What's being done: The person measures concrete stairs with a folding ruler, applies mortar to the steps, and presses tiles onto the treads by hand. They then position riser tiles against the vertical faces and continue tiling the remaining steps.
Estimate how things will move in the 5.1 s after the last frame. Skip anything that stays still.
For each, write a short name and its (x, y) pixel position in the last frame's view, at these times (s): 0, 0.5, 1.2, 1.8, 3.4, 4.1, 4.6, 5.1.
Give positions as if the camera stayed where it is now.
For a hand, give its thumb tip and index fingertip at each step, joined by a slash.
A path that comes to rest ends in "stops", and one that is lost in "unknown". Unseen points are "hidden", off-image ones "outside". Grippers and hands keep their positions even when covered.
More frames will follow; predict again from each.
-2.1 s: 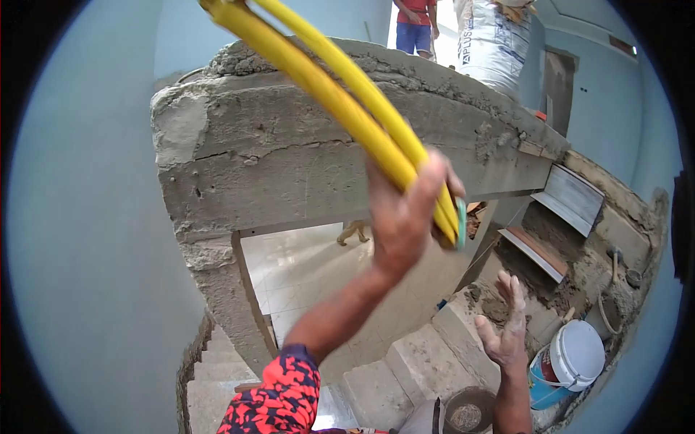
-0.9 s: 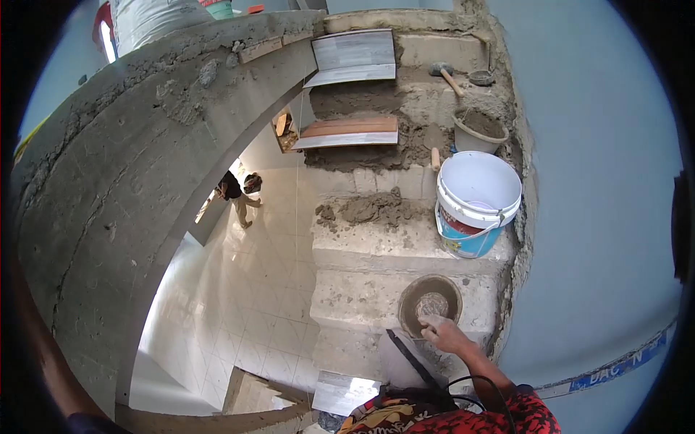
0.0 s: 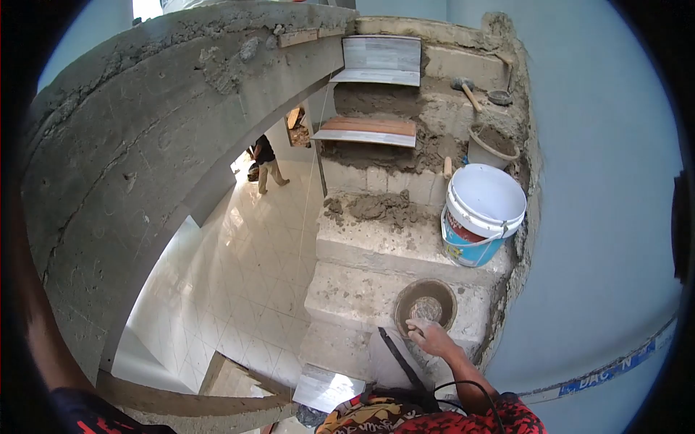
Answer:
small empty brown bucket: (426, 308) (426, 308) (439, 304) (440, 301) (247, 433) stops
right hand: (412, 335)/(409, 322) (456, 317)/(462, 313) (451, 324)/(449, 324) (463, 316)/(460, 316) unknown

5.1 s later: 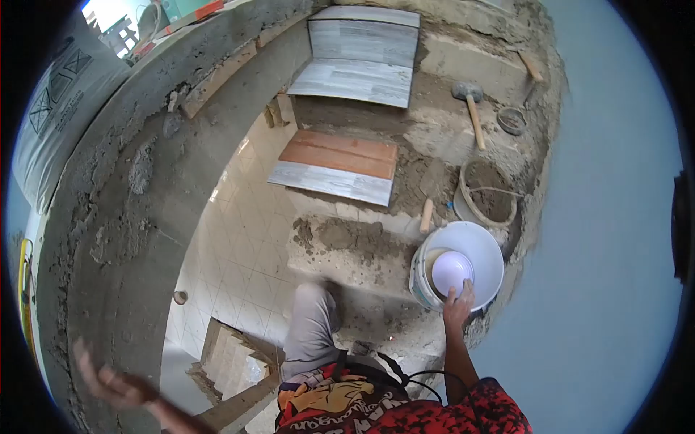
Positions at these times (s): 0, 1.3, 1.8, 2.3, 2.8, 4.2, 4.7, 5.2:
left hand: (102, 365)/(88, 347) (349, 75)/(342, 67) (348, 74)/(341, 66) (354, 78)/(343, 71) (352, 76)/(343, 68) (349, 106)/(360, 81) (349, 105)/(360, 80) unknown
right hand: (454, 288)/(467, 280) (362, 54)/(372, 41) (361, 71)/(373, 64) (363, 71)/(374, 64) unknown

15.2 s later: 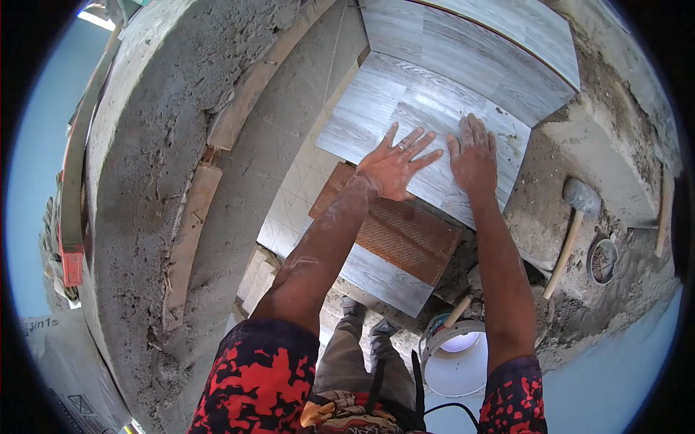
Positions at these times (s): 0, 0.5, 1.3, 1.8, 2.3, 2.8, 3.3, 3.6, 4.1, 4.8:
right hand: (452, 137)/(468, 119) (452, 137)/(469, 119) (453, 137)/(468, 118) (453, 136)/(469, 119) (452, 136)/(468, 119) (453, 139)/(468, 123) (445, 162)/(460, 144) (445, 161)/(460, 144) (423, 235)/(429, 221) (427, 283)/(441, 272)

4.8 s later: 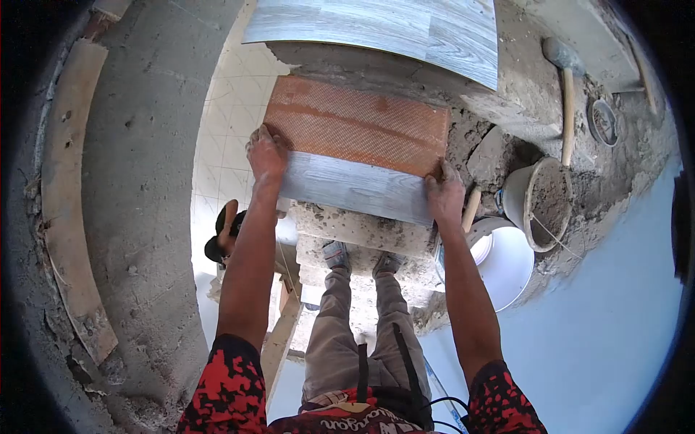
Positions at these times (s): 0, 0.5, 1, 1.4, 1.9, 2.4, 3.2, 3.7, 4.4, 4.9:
narrow grey tile with terracotta back: (356, 127) (357, 129) (362, 116) (373, 83) (373, 72) (372, 74) (372, 79) (359, 108) (358, 165) (388, 229)
left hand: (277, 137)/(264, 126) (269, 137)/(258, 130) (253, 109)/(242, 109) (259, 64)/(238, 59) (259, 55)/(244, 48) (264, 55)/(245, 47) (296, 130)/(280, 112) (314, 87)/(317, 90) (328, 197)/(324, 177) (351, 274)/(348, 231)
right hand: (432, 178)/(443, 161) (443, 173)/(451, 161) (466, 154)/(471, 145) (478, 104)/(483, 98) (480, 88)/(481, 85) (478, 92)/(482, 86) (479, 92)/(481, 83) (471, 143)/(475, 135) (476, 216)/(477, 199) (564, 216)/(560, 208)

